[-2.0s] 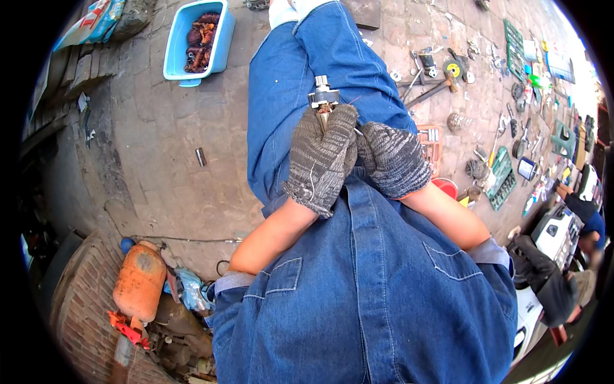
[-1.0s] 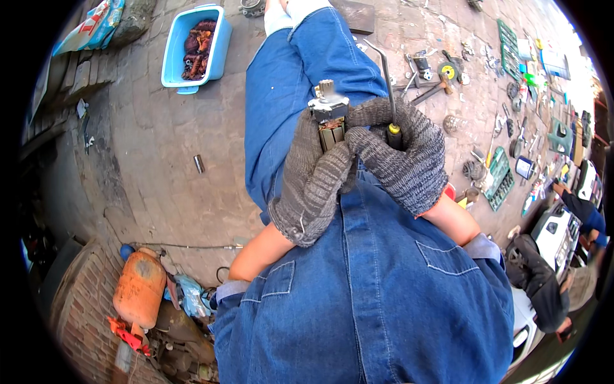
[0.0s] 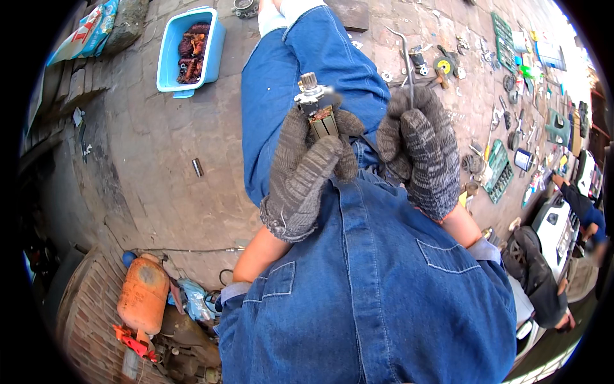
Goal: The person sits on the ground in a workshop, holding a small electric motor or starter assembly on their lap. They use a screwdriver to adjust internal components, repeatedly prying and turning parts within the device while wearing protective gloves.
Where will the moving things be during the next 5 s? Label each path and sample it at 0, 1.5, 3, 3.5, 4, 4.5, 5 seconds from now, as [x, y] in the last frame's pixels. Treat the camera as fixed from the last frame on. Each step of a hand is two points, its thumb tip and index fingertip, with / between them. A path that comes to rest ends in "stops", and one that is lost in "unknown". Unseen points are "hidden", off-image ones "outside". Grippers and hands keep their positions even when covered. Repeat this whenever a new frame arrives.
small motor armature with gear and copper windings: [318, 108] [315, 102] [336, 105] [338, 111] [330, 109] [315, 100] [328, 110]
bent screwdriver with black and yellow handle: [411, 86] [378, 140] [411, 126] [370, 96] [363, 98] [362, 100] [353, 81]
left hand: [337, 139]/[332, 100] [336, 124]/[327, 101] [345, 136]/[328, 105] [340, 140]/[324, 111] [335, 141]/[322, 94] [314, 126]/[298, 91] [323, 123]/[312, 84]
right hand: [400, 117]/[385, 112] [383, 171]/[372, 164] [360, 149]/[368, 132] [344, 143]/[349, 117] [339, 137]/[349, 129] [339, 141]/[347, 130] [325, 124]/[327, 86]

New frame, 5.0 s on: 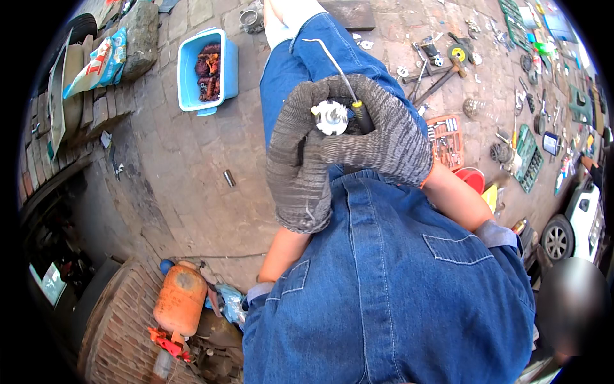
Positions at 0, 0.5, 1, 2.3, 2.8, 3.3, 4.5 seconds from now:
small motor armature with gear and copper windings: [330, 119] [360, 92] [281, 117] [228, 138] [218, 146] [219, 173] [226, 145]
bent screwdriver with black and yellow handle: [349, 88] [381, 67] [364, 87] [289, 95] [283, 163] [258, 136] [311, 132]
left hand: [327, 131]/[312, 96] [344, 131]/[323, 96] [304, 134]/[290, 101] [218, 160]/[243, 125] [225, 158]/[231, 129] [245, 181]/[228, 142] [245, 155]/[235, 128]
right hand: [327, 133]/[328, 96] [355, 105]/[352, 83] [346, 118]/[337, 110] [280, 144]/[287, 146] [293, 164]/[288, 150] [269, 171]/[275, 173] [312, 154]/[306, 143]

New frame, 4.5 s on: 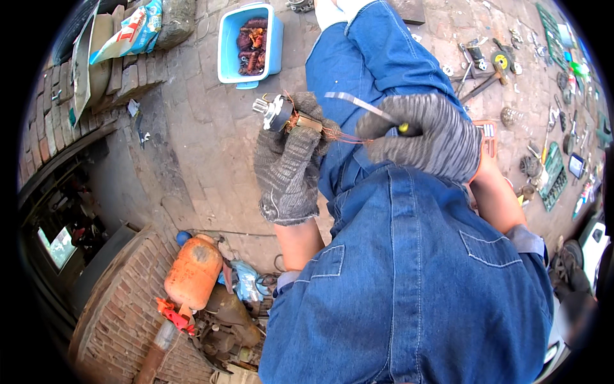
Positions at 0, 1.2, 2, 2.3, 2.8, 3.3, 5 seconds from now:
small motor armature with gear and copper windings: [286, 116] [315, 114] [276, 104] [279, 104] [267, 118] [300, 117] [333, 138]
bent screwdriver with black and yellow handle: [384, 115] [380, 95] [310, 251] [277, 319] [345, 68] [408, 93] [408, 93]
left hand: [309, 129]/[296, 101] [316, 140]/[329, 112] [275, 109]/[285, 97] [276, 113]/[286, 101] [272, 120]/[278, 110] [323, 128]/[309, 106] [345, 158]/[344, 134]
right hand: [379, 138]/[371, 127] [380, 145]/[365, 135] [312, 197]/[295, 160] [298, 219]/[272, 195] [374, 95]/[363, 77] [348, 129]/[336, 107] [385, 151]/[372, 141]

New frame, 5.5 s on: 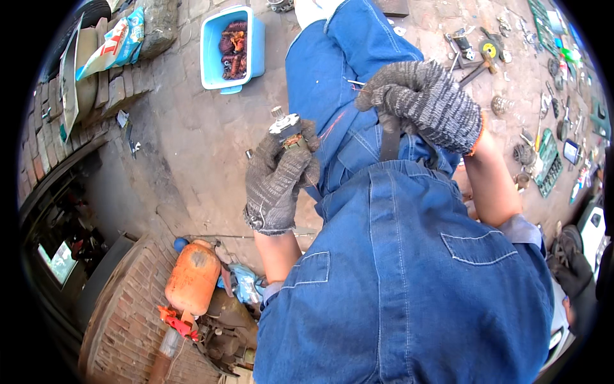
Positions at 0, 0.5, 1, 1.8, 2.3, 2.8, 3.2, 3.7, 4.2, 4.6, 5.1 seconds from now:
small motor armature with gear and copper windings: [289, 132] [299, 125] [304, 125] [302, 123] [322, 122] [280, 118] [346, 81] [342, 93] [331, 74] [333, 49] [320, 2]
left hand: [303, 145]/[302, 125] [317, 141]/[306, 119] [320, 143]/[301, 120] [313, 137]/[306, 121] [328, 142]/[327, 128] [279, 136]/[295, 108] [350, 104]/[363, 78] [343, 117]/[354, 85] [329, 94]/[343, 77] [335, 68]/[347, 60] [321, 10]/[335, 7]
right hand: [384, 93]/[372, 102] [342, 112]/[331, 106] [338, 145]/[335, 134] [331, 137]/[325, 138] [352, 145]/[337, 133] [428, 60]/[413, 60] [397, 87]/[385, 92] [385, 102]/[369, 101] [393, 98]/[375, 96] [389, 81]/[379, 73] [406, 2]/outside

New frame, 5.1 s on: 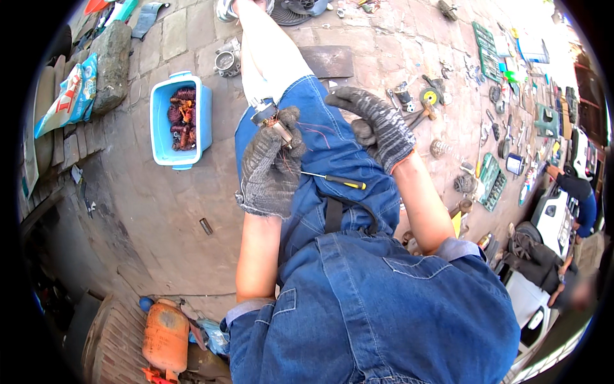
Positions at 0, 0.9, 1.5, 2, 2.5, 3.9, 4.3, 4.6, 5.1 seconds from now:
small motor armature with gear and copper windings: [271, 118] [271, 108] [233, 146] [242, 144] [284, 195] [290, 221] [283, 228] [294, 236] [322, 248]
left hand: [272, 132]/[285, 121] [272, 114]/[280, 105] [234, 153]/[239, 142] [245, 154]/[248, 135] [295, 228]/[298, 177] [315, 245]/[296, 214] [307, 253]/[300, 215] [314, 261]/[307, 220] [333, 273]/[332, 248]
right hand: [354, 102]/[342, 95] [334, 96]/[333, 95] [344, 65]/[344, 69] [356, 66]/[352, 69] [370, 138]/[359, 130] [334, 227]/[322, 219] [331, 262]/[326, 251] [344, 249]/[342, 245] [349, 262]/[348, 257]

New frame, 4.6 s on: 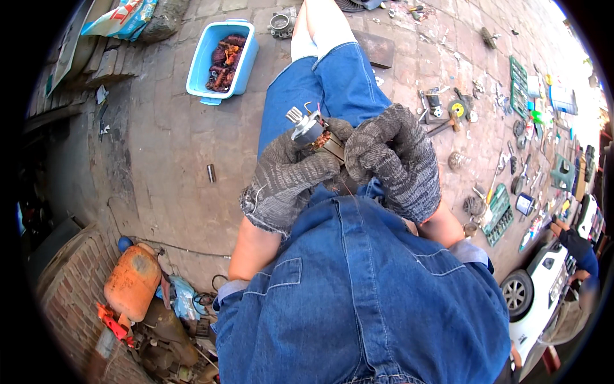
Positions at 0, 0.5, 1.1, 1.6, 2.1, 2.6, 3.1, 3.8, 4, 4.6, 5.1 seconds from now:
small motor armature with gear and copper windings: [316, 134] [337, 169] [336, 146] [346, 147] [347, 144] [351, 146] [351, 130] [381, 134] [373, 146] [367, 152] [350, 150]
left hand: [330, 161]/[331, 130] [343, 197]/[346, 177] [340, 168]/[345, 156] [344, 189]/[349, 163] [343, 161]/[351, 151] [349, 166]/[352, 154] [352, 166]/[336, 136] [361, 183]/[351, 168] [363, 209]/[354, 194] [363, 178]/[363, 144] [359, 181]/[347, 140]
right hand: [367, 148]/[365, 145] [366, 179]/[364, 180] [375, 151]/[370, 138] [381, 149]/[371, 141] [376, 152]/[372, 141] [375, 145]/[368, 143] [414, 124]/[390, 102] [395, 132]/[372, 109] [362, 162]/[371, 119] [381, 130]/[341, 119] [377, 196]/[387, 152]

